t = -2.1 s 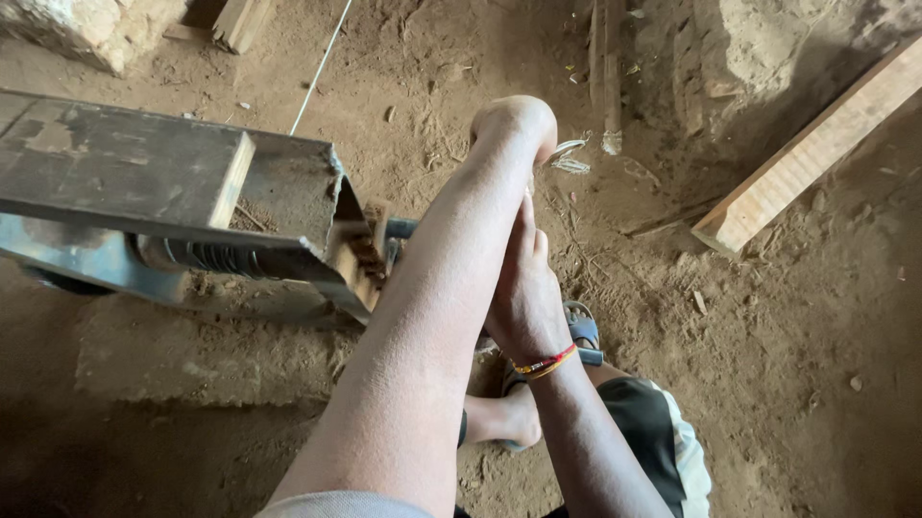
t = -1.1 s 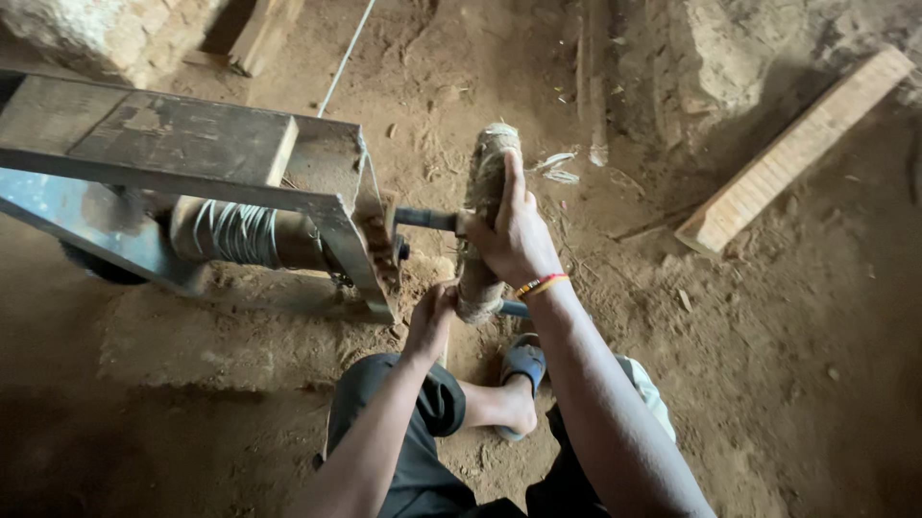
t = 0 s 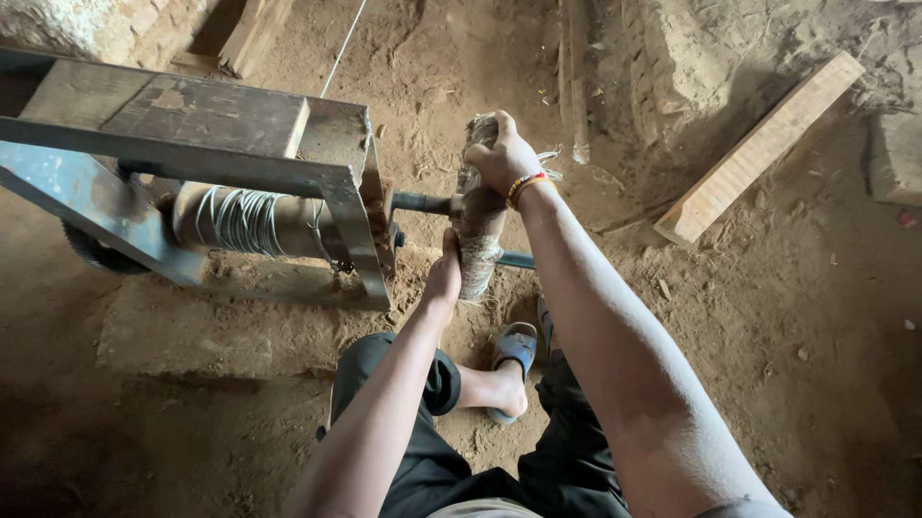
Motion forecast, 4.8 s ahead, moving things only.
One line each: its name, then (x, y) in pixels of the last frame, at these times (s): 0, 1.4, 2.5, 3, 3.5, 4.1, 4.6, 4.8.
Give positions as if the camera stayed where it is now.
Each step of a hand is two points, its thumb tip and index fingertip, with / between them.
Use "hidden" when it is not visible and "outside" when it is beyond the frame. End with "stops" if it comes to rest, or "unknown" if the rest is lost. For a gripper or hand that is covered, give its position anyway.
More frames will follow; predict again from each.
left hand: (445, 235)/(478, 256) (487, 246)/(485, 258) (485, 209)/(484, 226) (497, 245)/(468, 220) (497, 283)/(471, 249) (502, 286)/(465, 241) (503, 270)/(450, 225) (503, 258)/(449, 217)
right hand: (476, 151)/(504, 111) (471, 132)/(479, 145) (514, 155)/(537, 164) (517, 127)/(537, 142) (519, 117)/(540, 131) (519, 106)/(537, 121) stops

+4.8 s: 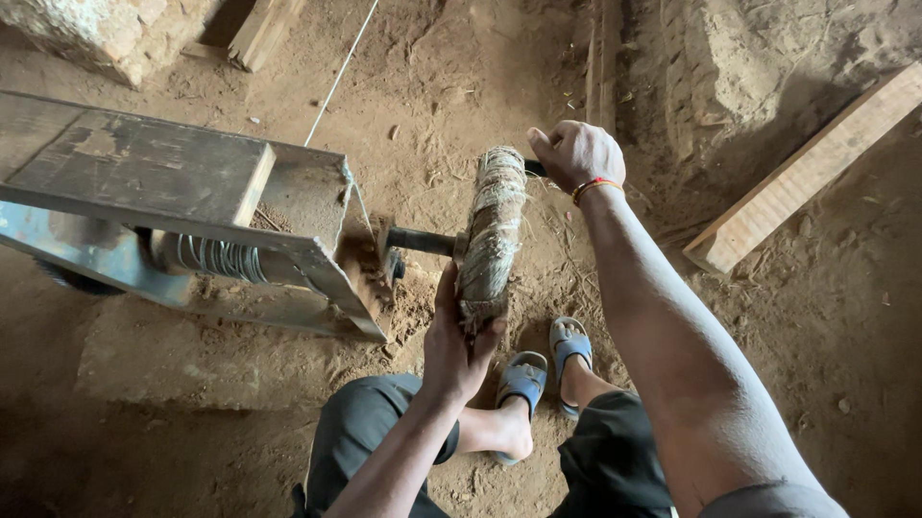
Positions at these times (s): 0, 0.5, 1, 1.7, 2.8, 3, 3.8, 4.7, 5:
cloth-wrapped winch handwheel with crank handle: (491, 242) (493, 239) (489, 239) (480, 258) (470, 242) (469, 243) (473, 239) (473, 248) (471, 248)
left hand: (502, 318)/(445, 264) (510, 287)/(459, 235) (519, 264)/(463, 200) (529, 211)/(471, 186) (523, 161)/(496, 162) (523, 151)/(495, 155) (492, 248)/(488, 169) (505, 187)/(487, 156) (494, 230)/(481, 167)
right hand: (531, 135)/(551, 151) (528, 137)/(546, 154) (528, 142)/(542, 162) (515, 214)/(529, 203) (500, 238)/(516, 237) (498, 242)/(514, 241) (495, 258)/(506, 258) (486, 294)/(501, 293) (483, 300)/(499, 300)

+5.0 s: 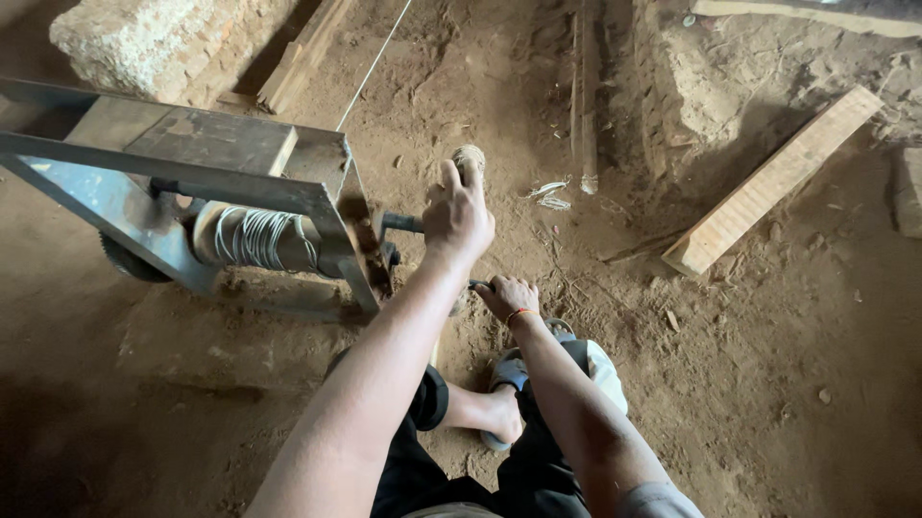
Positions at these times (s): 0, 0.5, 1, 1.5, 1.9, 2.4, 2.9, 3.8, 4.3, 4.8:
cloth-wrapped winch handwheel with crank handle: (461, 233) (465, 229) (467, 232) (469, 233) (472, 234) (475, 227) (485, 225) (476, 220) (472, 228) (470, 229)
left hand: (476, 208)/(463, 155) (473, 220)/(465, 165) (483, 203)/(474, 142) (490, 190)/(474, 145) (497, 178)/(479, 146) (496, 170)/(491, 160) (498, 163)/(499, 168) (436, 220)/(437, 216) (435, 276)/(461, 277) (435, 259)/(458, 262)
right hand: (476, 286)/(491, 289) (477, 299)/(496, 304) (488, 314)/(500, 309) (490, 319)/(499, 307) (499, 319)/(506, 305) (504, 313)/(512, 298) (456, 266)/(490, 203) (454, 225)/(504, 164) (450, 219)/(494, 154) (459, 185)/(497, 138)

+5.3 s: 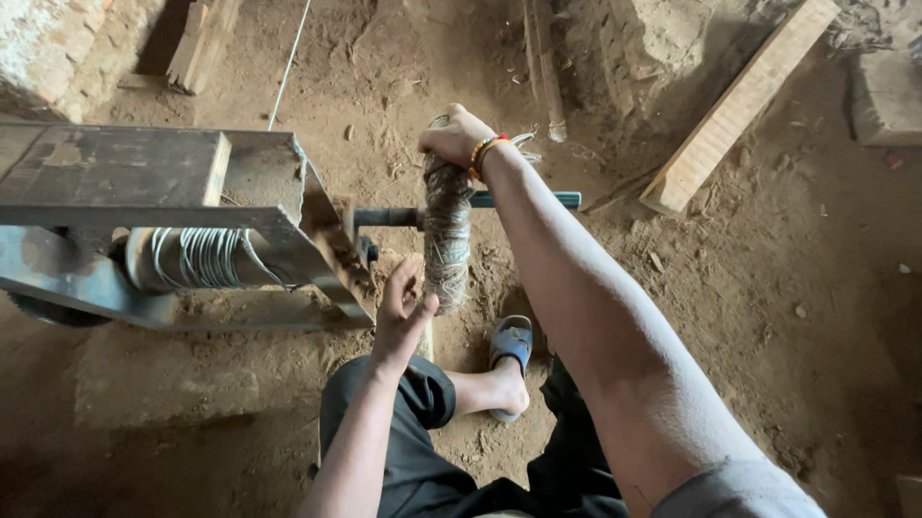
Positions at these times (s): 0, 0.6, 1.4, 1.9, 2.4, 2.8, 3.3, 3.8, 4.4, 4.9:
cloth-wrapped winch handwheel with crank handle: (447, 216) (447, 218) (433, 221) (442, 219) (442, 213) (443, 213) (443, 219) (438, 232) (430, 230) (428, 223)
left hand: (432, 303)/(409, 259) (443, 305)/(449, 276) (429, 285)/(435, 285) (434, 265)/(436, 267) (471, 280)/(406, 236) (476, 254)/(411, 202) (468, 225)/(410, 171) (463, 206)/(405, 160) (463, 168)/(428, 157) (463, 144)/(435, 143)
right hand: (421, 145)/(445, 124) (425, 134)/(438, 149) (466, 140)/(503, 155) (473, 119)/(505, 131) (468, 114)/(495, 127) (465, 120)/(491, 136) (470, 132)/(489, 147) (467, 183)/(480, 158) (463, 204)/(476, 182) (462, 211)/(476, 202)

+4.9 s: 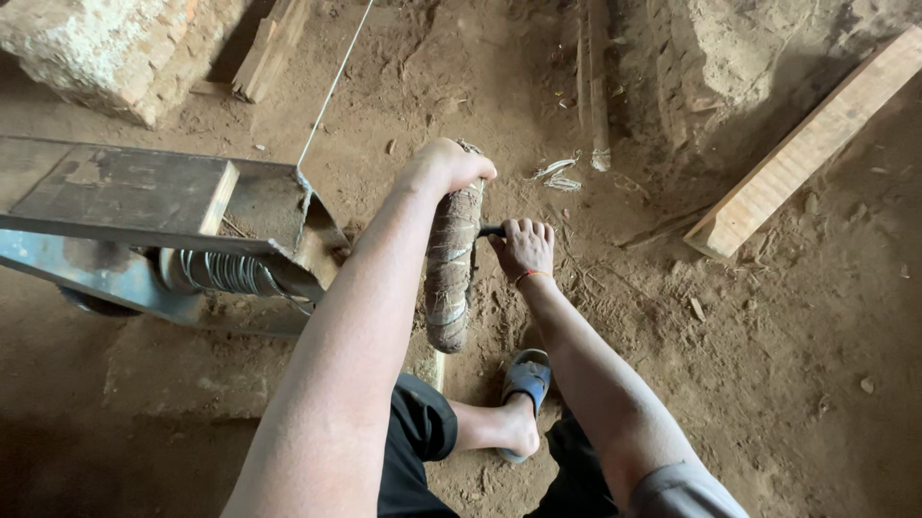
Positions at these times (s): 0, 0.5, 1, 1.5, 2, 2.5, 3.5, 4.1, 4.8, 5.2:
cloth-wrapped winch handwheel with crank handle: (452, 248) (456, 238) (452, 244) (449, 239) (450, 238) (452, 246) (458, 253) (470, 253) (479, 237) (480, 238)
left hand: (488, 175)/(463, 172) (480, 148)/(450, 150) (465, 245)/(452, 179) (463, 249)/(447, 181) (458, 249)/(449, 183) (462, 233)/(450, 165) (478, 186)/(460, 148) (488, 177)/(471, 153) (503, 168)/(487, 158) (508, 166)/(493, 163)
right hand: (491, 237)/(506, 228) (487, 252)/(501, 247) (485, 261)/(498, 254) (483, 275)/(497, 270) (476, 297)/(495, 294) (480, 321)/(495, 321) (491, 344)/(497, 335) (506, 343)/(510, 337) (432, 295)/(480, 221) (431, 276)/(485, 200)

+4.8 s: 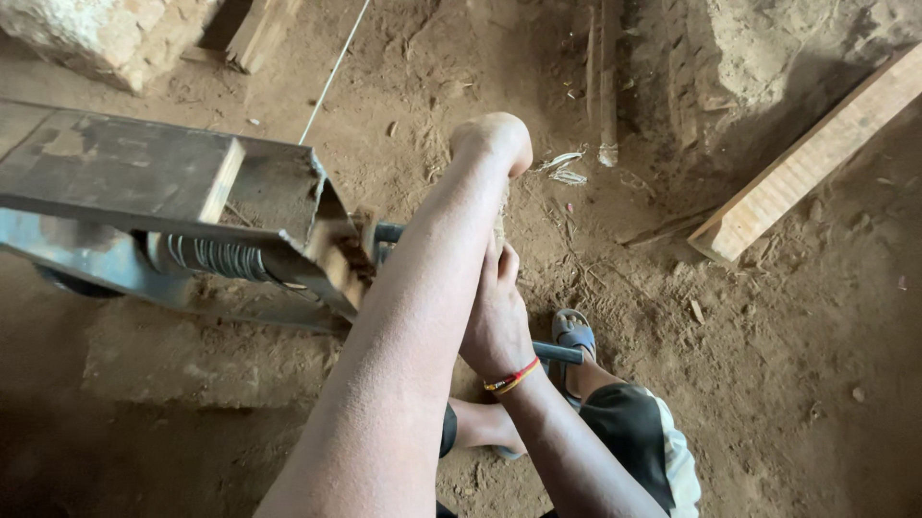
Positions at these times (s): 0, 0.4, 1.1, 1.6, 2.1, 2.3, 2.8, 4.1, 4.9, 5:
cloth-wrapped winch handwheel with crank handle: (490, 239) (491, 239) (467, 250) (468, 250) (468, 242) (467, 240) (469, 247) stops
left hand: (517, 167)/(500, 155) (522, 165)/(505, 161) (464, 338)/(462, 310) (461, 344)/(461, 319) (466, 322)/(465, 311) (470, 312)/(463, 301) (463, 317)/(463, 283) (472, 269)/(465, 254) (486, 352)/(438, 292) (485, 354)/(434, 294)
right hand: (440, 297)/(495, 224) (441, 279)/(502, 202) (441, 264)/(491, 190) (454, 229)/(493, 149) (464, 173)/(496, 126) (459, 168)/(491, 127) (456, 166)/(467, 173) (485, 176)/(525, 178) (497, 147)/(532, 157) (498, 146)/(532, 155)

